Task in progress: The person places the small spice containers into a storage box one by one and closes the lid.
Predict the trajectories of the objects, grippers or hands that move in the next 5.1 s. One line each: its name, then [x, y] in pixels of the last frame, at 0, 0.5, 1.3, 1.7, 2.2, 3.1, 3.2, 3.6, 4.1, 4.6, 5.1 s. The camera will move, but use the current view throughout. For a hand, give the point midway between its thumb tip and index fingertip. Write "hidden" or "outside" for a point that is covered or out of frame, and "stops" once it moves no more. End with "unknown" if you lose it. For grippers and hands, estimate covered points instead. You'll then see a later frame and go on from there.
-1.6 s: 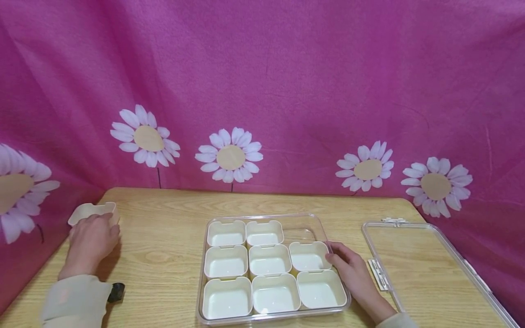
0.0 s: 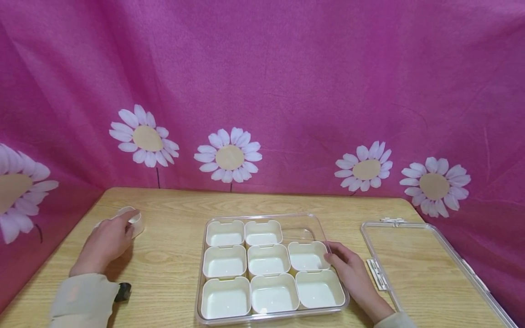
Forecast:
small cream spice container: [121, 220] [128, 221] [142, 215] [153, 210] [169, 208] [197, 202] [200, 201] [216, 202] [235, 202] [270, 210] [294, 212]
left hand: [144, 216] [147, 223] [161, 218] [172, 216] [189, 215] [213, 210] [216, 210] [232, 212] [250, 215] [276, 226] [304, 229]

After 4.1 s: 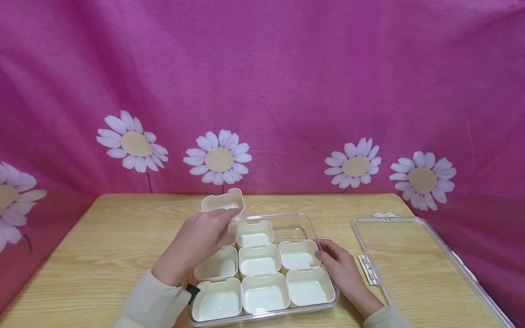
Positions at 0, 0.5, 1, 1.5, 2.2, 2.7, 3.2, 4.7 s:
small cream spice container: [223, 204] [258, 210] [281, 211] [290, 216] [291, 223] stops
left hand: [240, 216] [266, 226] [294, 227] [300, 227] [300, 234] [302, 236] stops

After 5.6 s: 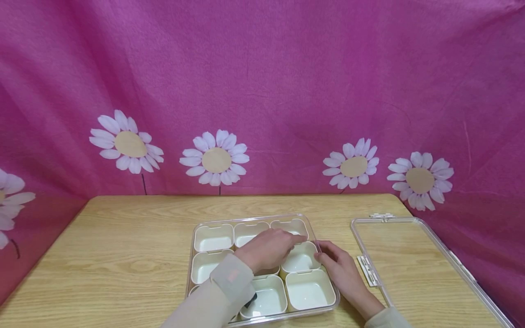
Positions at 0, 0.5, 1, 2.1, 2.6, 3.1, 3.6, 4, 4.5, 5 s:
left hand: [302, 238] [302, 240] [309, 229] [203, 206] [214, 220] stops
right hand: [315, 243] [315, 243] [315, 243] [314, 243] [315, 243] [315, 242] [348, 239] [369, 271] [369, 278] [369, 278]

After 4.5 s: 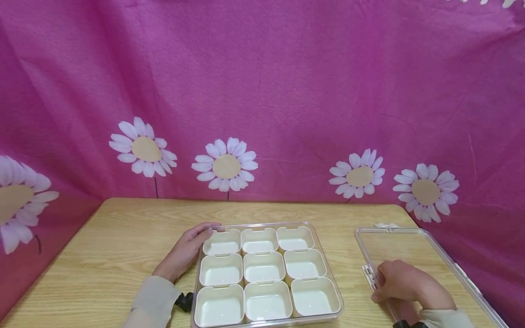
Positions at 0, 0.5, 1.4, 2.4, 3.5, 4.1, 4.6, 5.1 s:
clear lid with white latches: [424, 279] [419, 278] [416, 275] [390, 275] [389, 227] [354, 202] [313, 205] [295, 216]
left hand: [222, 224] [222, 224] [223, 224] [223, 224] [222, 223] [211, 213] [230, 203] [229, 205]
right hand: [374, 286] [374, 286] [382, 281] [366, 285] [399, 224] [383, 193] [354, 187] [334, 188]

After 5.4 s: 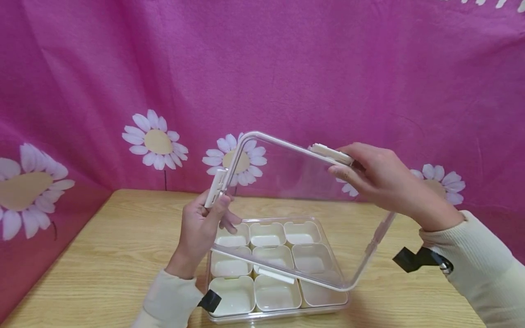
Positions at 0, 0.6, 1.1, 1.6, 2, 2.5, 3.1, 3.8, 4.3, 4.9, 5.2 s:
clear lid with white latches: [299, 210] [288, 204] [281, 213] [278, 233] [277, 249] [275, 256] [275, 260] stops
left hand: [237, 197] [219, 190] [227, 190] [224, 218] [223, 241] [220, 249] [218, 256] [217, 256] [215, 256] [206, 250] [212, 248]
right hand: [332, 171] [353, 179] [336, 206] [329, 216] [328, 230] [324, 234] [323, 238] [321, 238] [321, 238] [333, 241] [338, 242]

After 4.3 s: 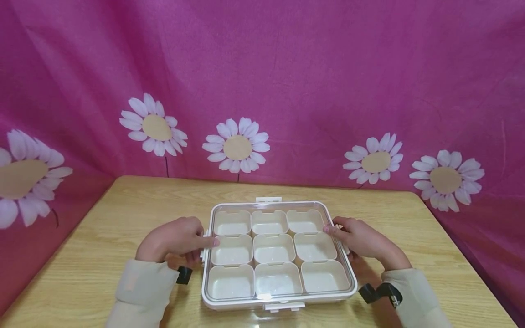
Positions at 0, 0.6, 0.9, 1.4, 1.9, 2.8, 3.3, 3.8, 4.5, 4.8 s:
left hand: [216, 247] [207, 241] [213, 238] [218, 242] [219, 243] [218, 243] [218, 243] [221, 240] [220, 239] [216, 239]
right hand: [325, 229] [338, 233] [343, 233] [334, 239] [331, 241] stops

